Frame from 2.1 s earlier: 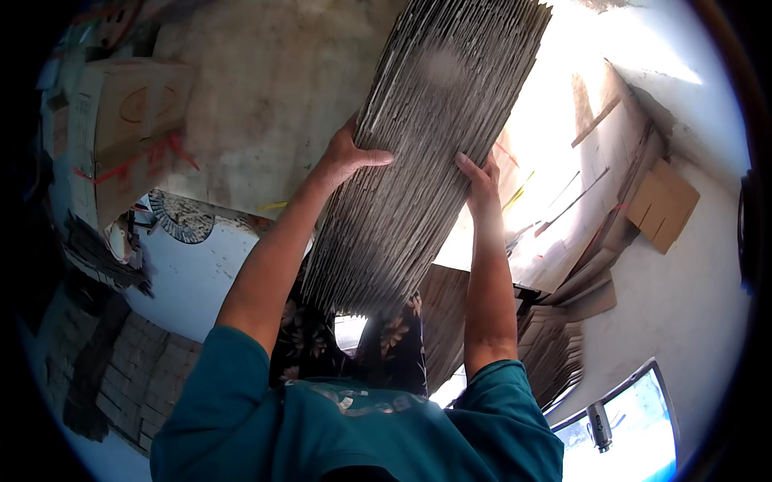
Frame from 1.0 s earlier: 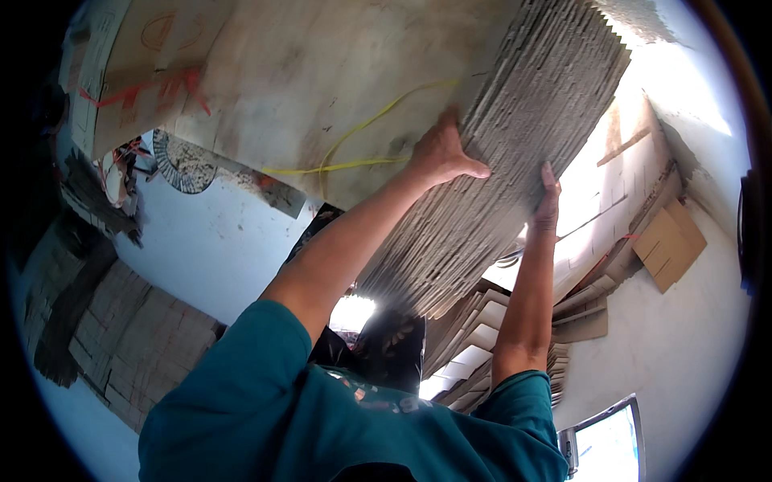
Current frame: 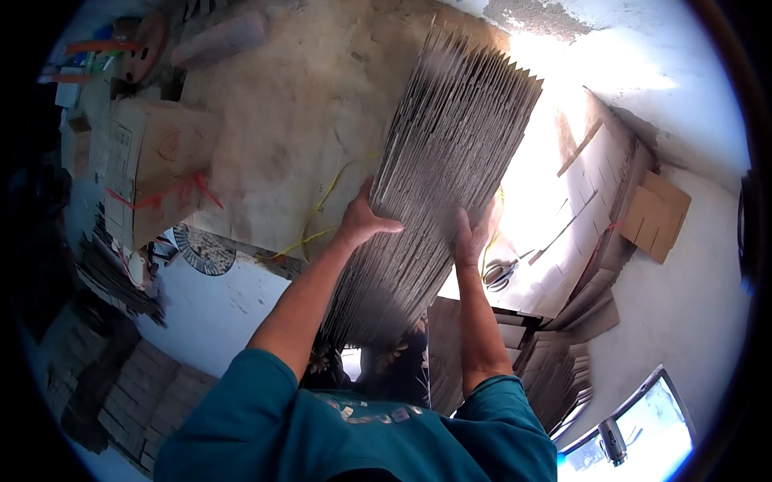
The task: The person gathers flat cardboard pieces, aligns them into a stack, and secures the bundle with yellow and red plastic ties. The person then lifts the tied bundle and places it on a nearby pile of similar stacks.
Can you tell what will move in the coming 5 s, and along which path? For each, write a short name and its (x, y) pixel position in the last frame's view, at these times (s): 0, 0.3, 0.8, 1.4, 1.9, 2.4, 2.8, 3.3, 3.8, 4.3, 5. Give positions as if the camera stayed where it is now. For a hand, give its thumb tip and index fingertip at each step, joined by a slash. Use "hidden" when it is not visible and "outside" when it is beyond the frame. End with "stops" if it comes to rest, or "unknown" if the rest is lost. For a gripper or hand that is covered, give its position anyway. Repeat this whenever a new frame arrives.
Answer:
right hand: (461, 210)/(491, 195) (427, 157)/(475, 115) (366, 126)/(395, 77) (431, 144)/(462, 107) (532, 110)/(545, 112) (523, 99)/(532, 102) (524, 95)/(529, 89) (513, 90)/(523, 86) (494, 83)/(507, 83) (487, 72)/(497, 79) (463, 63)/(482, 74)

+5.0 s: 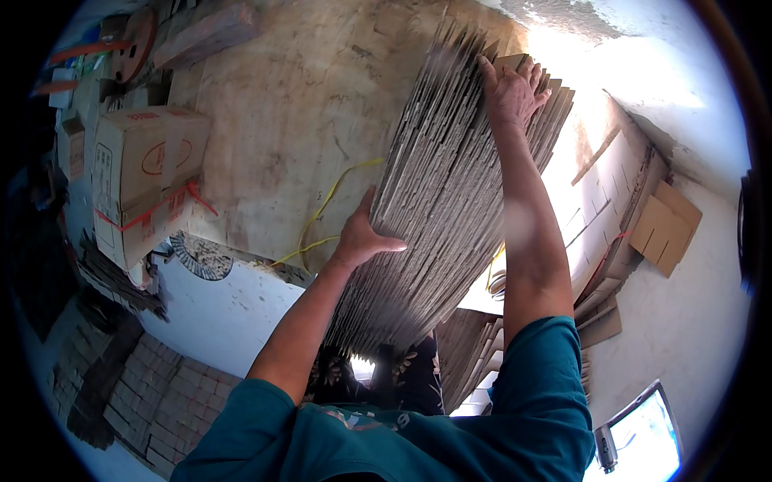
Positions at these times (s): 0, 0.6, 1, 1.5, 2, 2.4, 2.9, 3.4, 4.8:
right hand: (481, 60)/(500, 72) (481, 64)/(501, 71) (487, 66)/(501, 70) (485, 71)/(504, 69) (491, 76)/(505, 67) (497, 80)/(509, 69) (509, 82)/(509, 68) (480, 101)/(484, 75) (431, 173)/(451, 136)

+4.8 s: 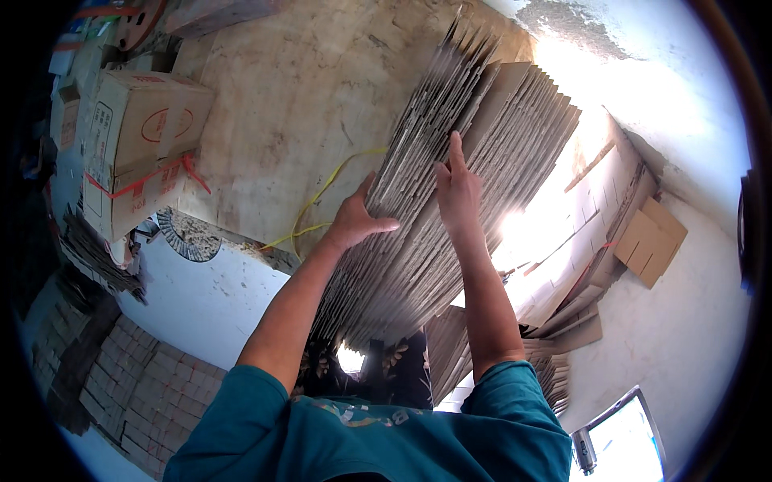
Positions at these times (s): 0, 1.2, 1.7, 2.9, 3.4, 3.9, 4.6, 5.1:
right hand: (435, 166)/(459, 132) (459, 158)/(482, 115) (418, 175)/(465, 143) (479, 138)/(488, 121) (470, 107)/(476, 89) (475, 76)/(477, 52) (473, 67)/(488, 70) (469, 90)/(502, 71)

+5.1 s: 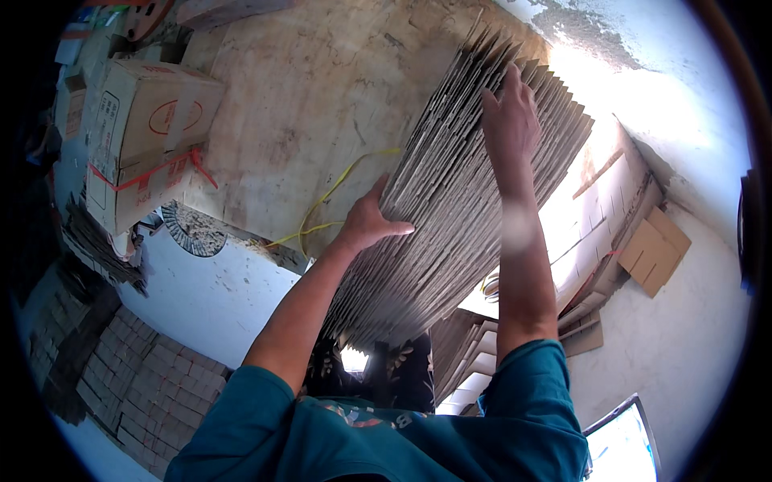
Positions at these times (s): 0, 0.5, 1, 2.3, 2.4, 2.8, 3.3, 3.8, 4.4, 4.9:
large stack of flat cardboard pieces: (454, 205) (449, 211) (443, 213) (442, 209) (439, 210) (443, 211) (443, 210) (447, 208) (448, 211) (458, 215)
left hand: (408, 228)/(388, 174) (408, 226)/(393, 175) (411, 223)/(401, 177) (400, 218)/(387, 173) (400, 218)/(387, 171) (401, 221)/(390, 173) (401, 220)/(388, 173) (400, 218)/(389, 182) (403, 219)/(388, 173) (431, 238)/(398, 179)
right hand: (487, 94)/(520, 77) (472, 247)/(502, 240) (463, 237)/(492, 228) (451, 202)/(456, 180) (450, 197)/(454, 184) (428, 187)/(449, 171) (433, 195)/(450, 162) (444, 183)/(455, 151) (486, 196)/(529, 184) (490, 225)/(504, 218)

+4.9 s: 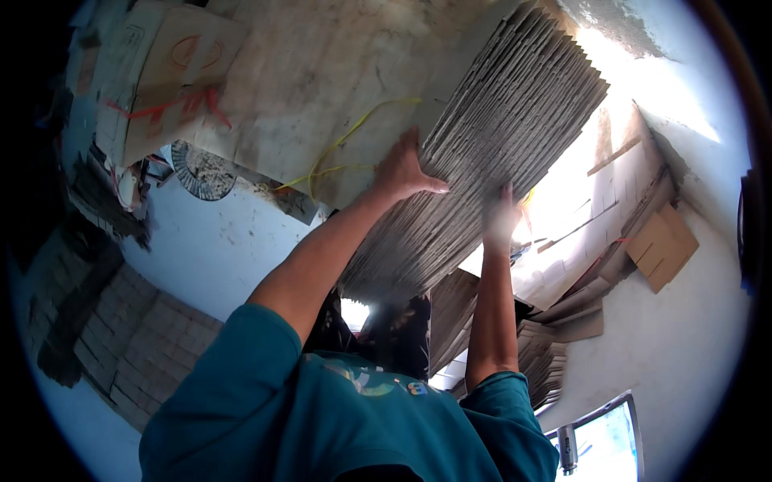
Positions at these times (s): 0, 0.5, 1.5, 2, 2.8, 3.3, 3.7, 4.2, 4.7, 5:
large stack of flat cardboard pieces: (473, 171) (486, 165) (438, 152) (418, 131) (407, 114) (407, 112) (409, 113) (411, 115) (413, 116) (422, 126)
small bunch of slotted cardboard pieces: hidden hidden hidden (524, 415) (525, 409) (528, 414) (522, 422) (527, 423) (514, 433) (497, 467)
yellow plastic tie: (347, 134) (346, 137) (381, 113) stops
left hand: (445, 189)/(416, 129) (446, 176)/(426, 135) (412, 162)/(403, 131) (388, 135)/(380, 110) (376, 118)/(365, 95) (375, 115)/(364, 94) (379, 114)/(366, 97) (383, 116)/(368, 100) (383, 117)/(371, 98) (388, 131)/(378, 111)
right hand: (504, 186)/(518, 183) (355, 135)/(363, 121) (484, 331)/(483, 325) (485, 401)/(477, 392) (523, 411)/(517, 404) (527, 420)/(529, 410) (524, 425)/(529, 415) (531, 428)/(532, 417) (513, 426)/(506, 434) (497, 468)/(489, 472)

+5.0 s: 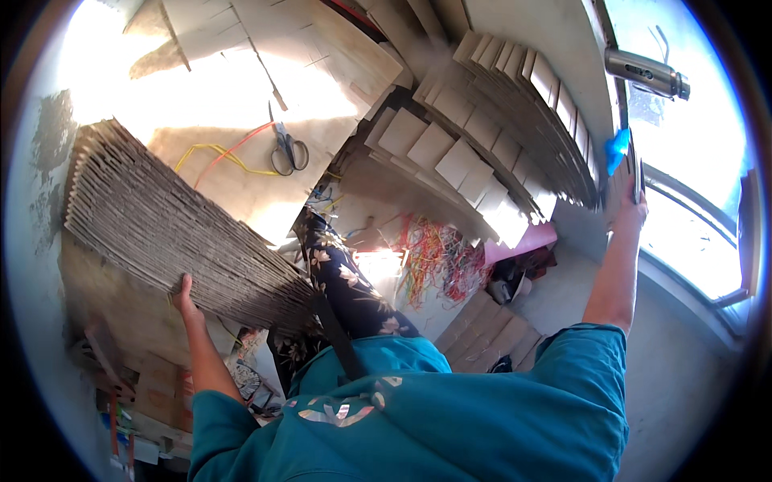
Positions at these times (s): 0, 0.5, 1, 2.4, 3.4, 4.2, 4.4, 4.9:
large stack of flat cardboard pieces: (187, 239) (194, 227) (207, 216) (179, 224) (177, 248) stops
small bunch of slotted cardboard pieces: (632, 181) (655, 109) (640, 133) (152, 350) (157, 319) (136, 345) stops
left hand: (187, 276)/(181, 274) (198, 262)/(183, 259) (196, 254)/(175, 251) (202, 253)/(173, 258) (186, 283)/(152, 296) (161, 328)/(132, 343) (158, 334)/(132, 347) (163, 345)/(152, 344)
right hand: (633, 180)/(636, 189) (631, 163)/(655, 136) (637, 156)/(640, 125) (230, 390)/(219, 376) (187, 272)/(171, 271) stops

